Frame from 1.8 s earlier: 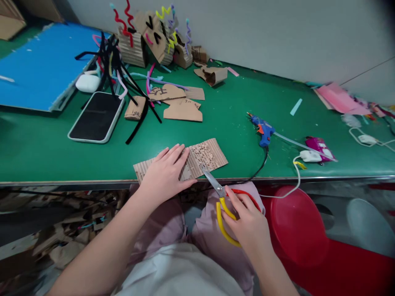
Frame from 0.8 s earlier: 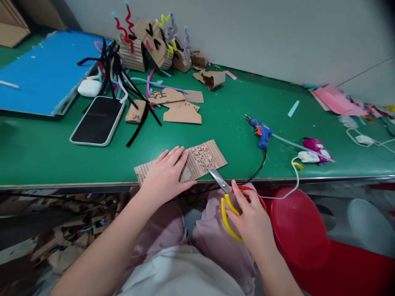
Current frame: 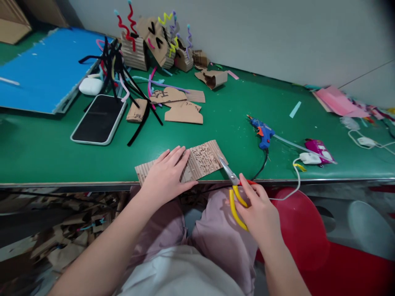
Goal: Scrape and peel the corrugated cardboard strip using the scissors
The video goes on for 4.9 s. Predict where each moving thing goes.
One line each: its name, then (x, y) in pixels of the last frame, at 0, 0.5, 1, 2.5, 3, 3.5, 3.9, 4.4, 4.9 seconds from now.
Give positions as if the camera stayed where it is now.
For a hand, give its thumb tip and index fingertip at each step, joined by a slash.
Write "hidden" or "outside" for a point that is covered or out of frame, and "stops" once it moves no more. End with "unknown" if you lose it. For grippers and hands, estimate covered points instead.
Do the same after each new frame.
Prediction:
scissors with yellow and red handles: (239, 187) (234, 188) (235, 183) (223, 182) (228, 186) (222, 184) (219, 180) (222, 178) (225, 180)
right hand: (233, 197)/(240, 176) (232, 197)/(236, 176) (231, 190)/(237, 171) (222, 190)/(224, 170) (221, 196)/(230, 172) (219, 192)/(223, 170) (215, 188)/(219, 169) (223, 189)/(229, 170) (230, 195)/(241, 182)

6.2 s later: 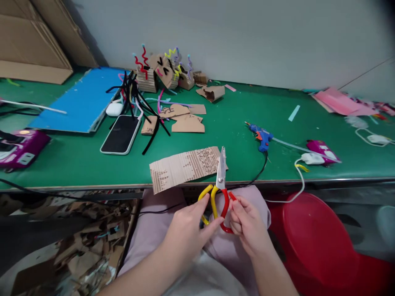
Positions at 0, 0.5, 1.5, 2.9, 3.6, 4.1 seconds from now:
scissors with yellow and red handles: (219, 191) (222, 189) (155, 165) (163, 173) (170, 179) (158, 166)
corrugated cardboard strip: (186, 167) (186, 167) (191, 165) (205, 181) stops
left hand: (219, 217)/(212, 197) (224, 221)/(208, 188) (150, 177)/(147, 157) (155, 180)/(157, 166) (163, 186)/(165, 173) (160, 180)/(150, 160)
right hand: (233, 199)/(232, 210) (243, 214)/(232, 224) (170, 185)/(167, 196) (221, 190)/(222, 195) stops

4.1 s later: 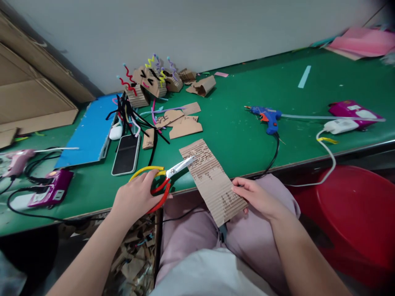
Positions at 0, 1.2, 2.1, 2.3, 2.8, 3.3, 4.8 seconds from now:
scissors with yellow and red handles: (164, 177) (163, 175) (203, 129) (200, 126) (202, 125) (204, 124) (180, 128)
corrugated cardboard strip: (212, 181) (212, 181) (239, 160) (235, 158) (235, 163) (234, 151) (222, 162)
left hand: (168, 190)/(155, 172) (161, 183)/(158, 173) (205, 131)/(196, 129) (202, 129)/(194, 127) (209, 134)/(199, 119) (208, 132)/(200, 117) (202, 135)/(204, 134)
right hand: (230, 187)/(232, 193) (229, 188)/(231, 193) (261, 167)/(265, 171) (252, 162)/(255, 162) (253, 165)/(254, 161) (228, 108)/(229, 111) (210, 143)/(208, 148)

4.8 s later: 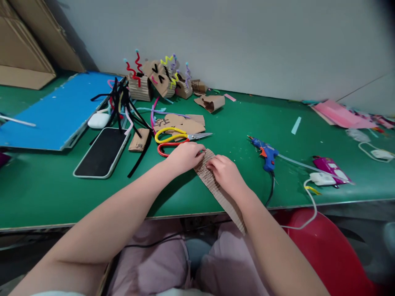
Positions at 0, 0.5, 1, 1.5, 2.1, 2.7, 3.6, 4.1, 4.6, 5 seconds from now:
corrugated cardboard strip: (219, 191) (225, 189) (221, 189) (224, 190) (220, 190) (224, 194) (224, 194) (226, 203) (225, 203) (220, 206)
left hand: (204, 154)/(205, 153) (213, 165)/(212, 150) (212, 162)/(211, 146) (210, 161)/(210, 146) (209, 160)/(210, 145) (211, 151)/(209, 140) (210, 150)/(210, 141) (213, 156)/(214, 143) (211, 154)/(212, 142) (212, 159)/(215, 146)
right hand: (210, 165)/(206, 169) (216, 165)/(216, 162) (214, 169)/(213, 172) (217, 170)/(216, 164) (216, 167)/(212, 162) (215, 167)/(211, 166) (217, 166)/(214, 165) (210, 166)/(207, 168) (212, 165)/(207, 166) (207, 170)/(201, 167)

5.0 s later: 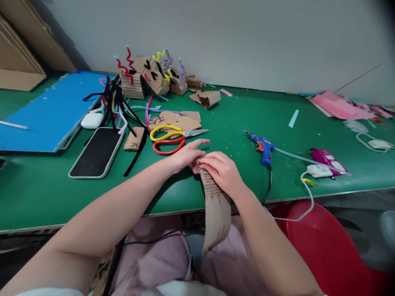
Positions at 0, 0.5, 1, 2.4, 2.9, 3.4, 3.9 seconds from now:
right hand: (202, 166)/(197, 163) (203, 164)/(200, 166) (204, 165)/(199, 163) (203, 167)/(200, 168) (210, 165)/(207, 166) (207, 168)/(202, 165) (207, 167)/(203, 169)

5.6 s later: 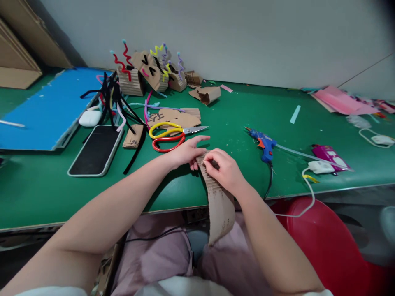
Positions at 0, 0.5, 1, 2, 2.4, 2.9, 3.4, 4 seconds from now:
corrugated cardboard strip: (218, 197) (220, 201) (220, 199) (213, 189) (215, 192) (215, 192) (215, 193) (214, 196)
right hand: (207, 162)/(205, 166) (203, 166)/(201, 170) (206, 164)/(203, 165) (221, 158)/(218, 157) (210, 160)/(204, 160) (213, 159)/(208, 158) (213, 157)/(208, 159) (210, 160)/(207, 162)

